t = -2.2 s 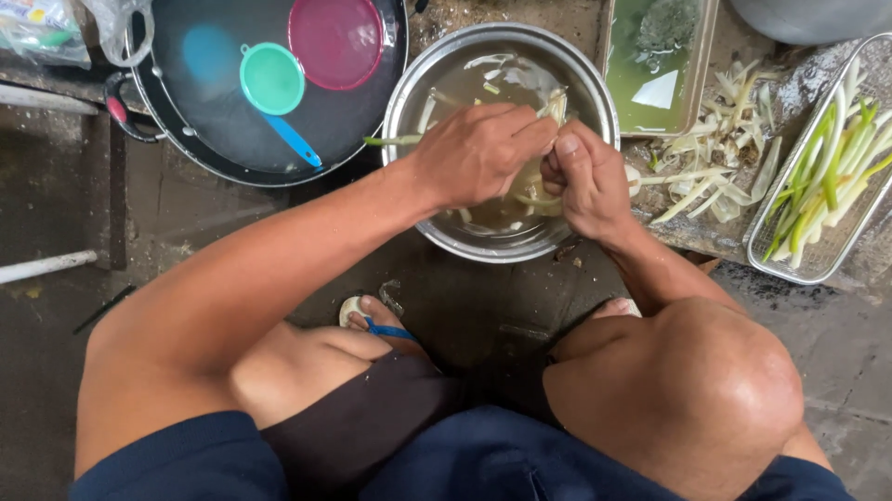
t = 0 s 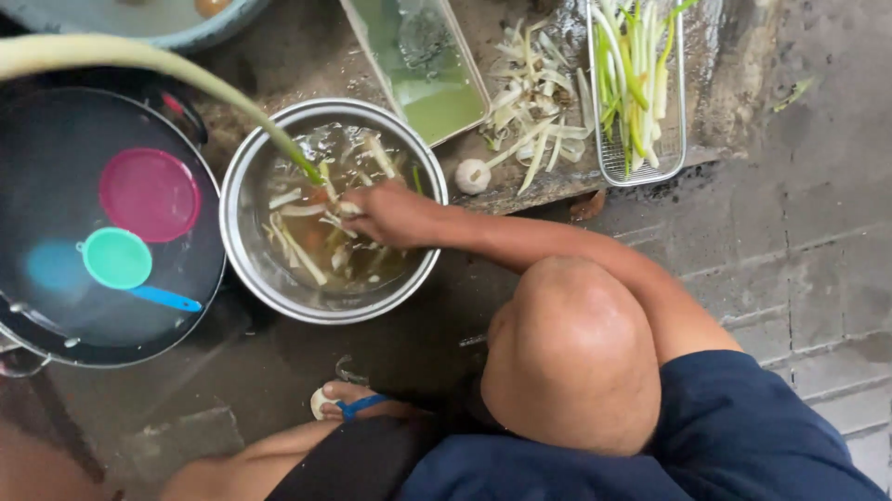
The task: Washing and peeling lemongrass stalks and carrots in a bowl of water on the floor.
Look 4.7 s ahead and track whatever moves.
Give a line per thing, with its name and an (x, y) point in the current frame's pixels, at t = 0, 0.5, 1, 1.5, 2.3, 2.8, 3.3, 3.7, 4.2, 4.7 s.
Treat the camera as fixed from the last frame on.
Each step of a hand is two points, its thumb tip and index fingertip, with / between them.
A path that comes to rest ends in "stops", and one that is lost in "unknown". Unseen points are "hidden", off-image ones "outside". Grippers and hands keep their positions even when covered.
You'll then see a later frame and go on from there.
long pale lemongrass stalk with green tip: (167, 65) (635, 56) (616, 72) (616, 72) hidden hidden hidden hidden hidden hidden
curved pale lemongrass stalk: hidden hidden hidden hidden (319, 199) (285, 206) (282, 180) (285, 160) (292, 177) (295, 177)
left hand: (21, 110)/(73, 89) (621, 11)/(617, 1) outside (363, 99)/(372, 89) (303, 175)/(298, 151) (261, 164)/(272, 165) (236, 152)/(227, 130) (229, 173)/(230, 158) (250, 168)/(258, 175) (266, 188)/(275, 182)
right hand: (348, 226)/(350, 223) (368, 207)/(361, 214) (361, 246)/(350, 235) (351, 209)/(340, 188) (325, 180)/(319, 139) (333, 145)/(330, 130) (314, 182)/(291, 133) (313, 169)/(296, 158) (313, 184)/(299, 172) (306, 184)/(298, 174)

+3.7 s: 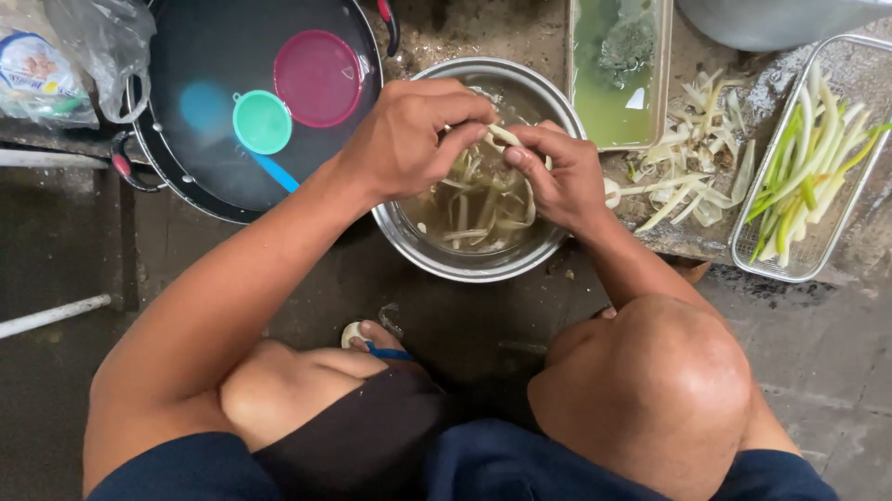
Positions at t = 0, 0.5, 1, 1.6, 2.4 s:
curved pale lemongrass stalk: (507, 139) (492, 154) (497, 156) (505, 166) (526, 180)
left hand: (475, 131)/(488, 120) (479, 133)/(475, 140) (477, 155)/(484, 153) (480, 152)/(475, 170) (476, 143)/(478, 139)
right hand: (508, 155)/(499, 138) (497, 167)/(490, 151) (497, 165)/(492, 153) (494, 177)/(501, 168) (520, 159)/(520, 161)

